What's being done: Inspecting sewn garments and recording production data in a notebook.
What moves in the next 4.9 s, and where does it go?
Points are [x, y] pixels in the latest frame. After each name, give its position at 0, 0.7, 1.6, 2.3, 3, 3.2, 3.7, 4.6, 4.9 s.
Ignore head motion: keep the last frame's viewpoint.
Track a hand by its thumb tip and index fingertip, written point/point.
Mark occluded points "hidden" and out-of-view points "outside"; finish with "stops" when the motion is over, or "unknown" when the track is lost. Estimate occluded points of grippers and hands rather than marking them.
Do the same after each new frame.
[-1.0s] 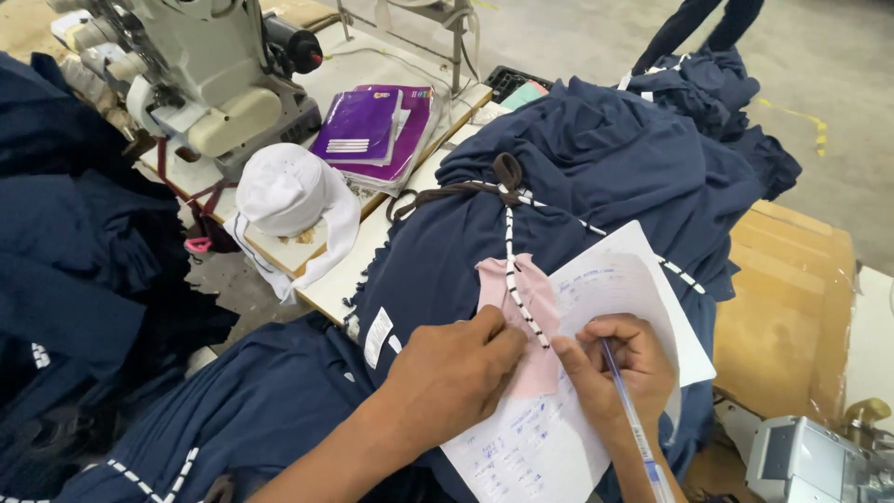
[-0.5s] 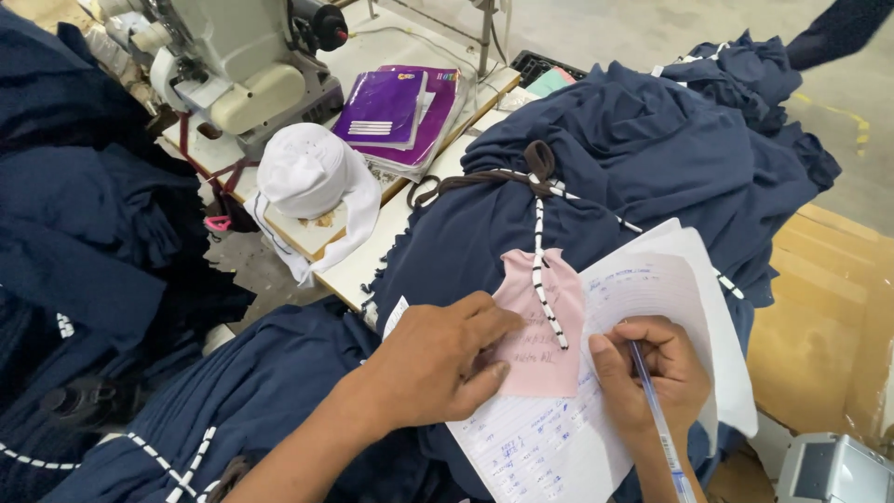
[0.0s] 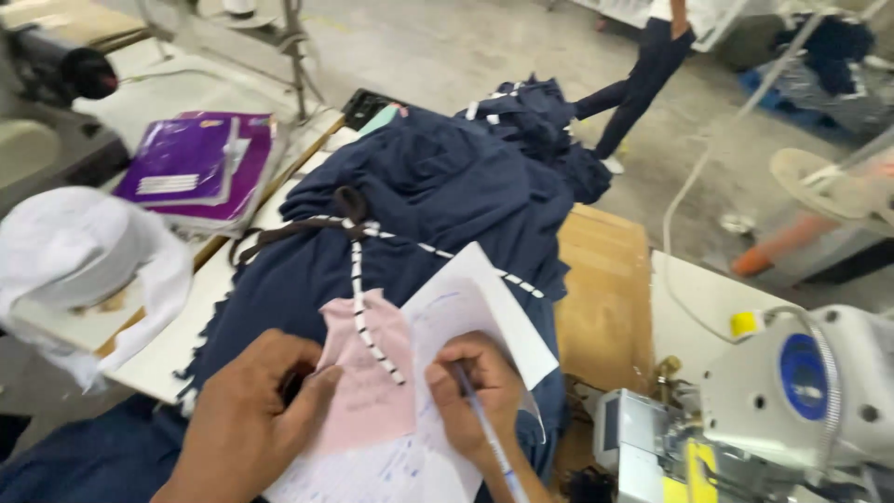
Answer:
pink fabric tag: [363, 372] [328, 336] [288, 288] [234, 262] [307, 287] [331, 317] [317, 361] [315, 345] [304, 343]
blue ballpoint pen: [487, 430] [496, 432] [483, 399] [486, 401] [485, 409] stops
left hand: [332, 373]/[325, 370] [318, 306]/[311, 308] [251, 294]/[238, 302] [157, 240]/[169, 259] [295, 229]/[282, 258] [284, 255]/[291, 288] [236, 350]/[236, 380] [263, 313]/[261, 330] [247, 304]/[245, 317]

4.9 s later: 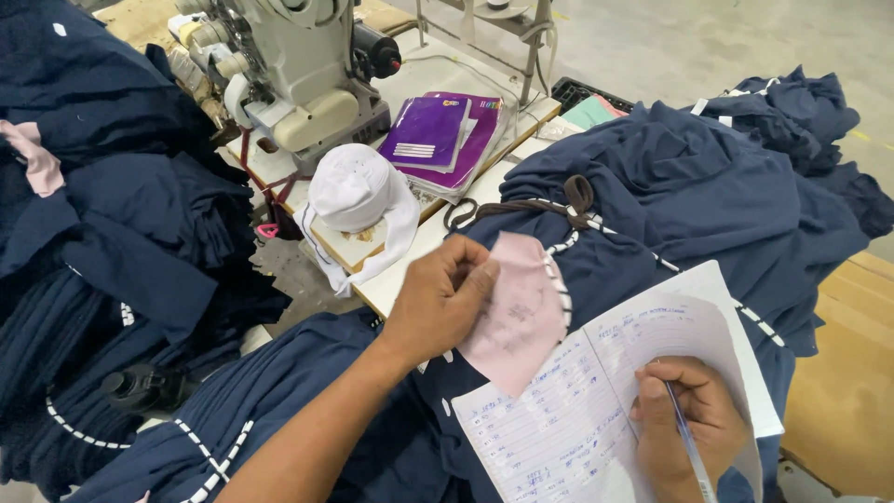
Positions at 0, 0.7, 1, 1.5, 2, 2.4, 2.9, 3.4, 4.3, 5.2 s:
pink fabric tag: [515, 313] [490, 287] [485, 275] [487, 250] [484, 259] stops
blue ballpoint pen: [689, 440] [699, 450] [696, 443] [703, 445] [724, 469] [721, 452] [709, 445] stops
left hand: [493, 266]/[487, 276] [474, 246]/[472, 258] [479, 221]/[479, 227] [523, 201]/[527, 209] [609, 367]/[614, 307] [601, 364]/[630, 322] [612, 348]/[625, 315] [617, 351]/[620, 312] [616, 347]/[607, 308] [613, 345]/[606, 306]
right hand: [649, 373]/[653, 371] [665, 373]/[653, 372] [664, 376]/[656, 372] [672, 375]/[659, 372] [675, 400]/[672, 384] [651, 380]/[664, 390] [644, 380]/[655, 392] [639, 379]/[647, 390] stops

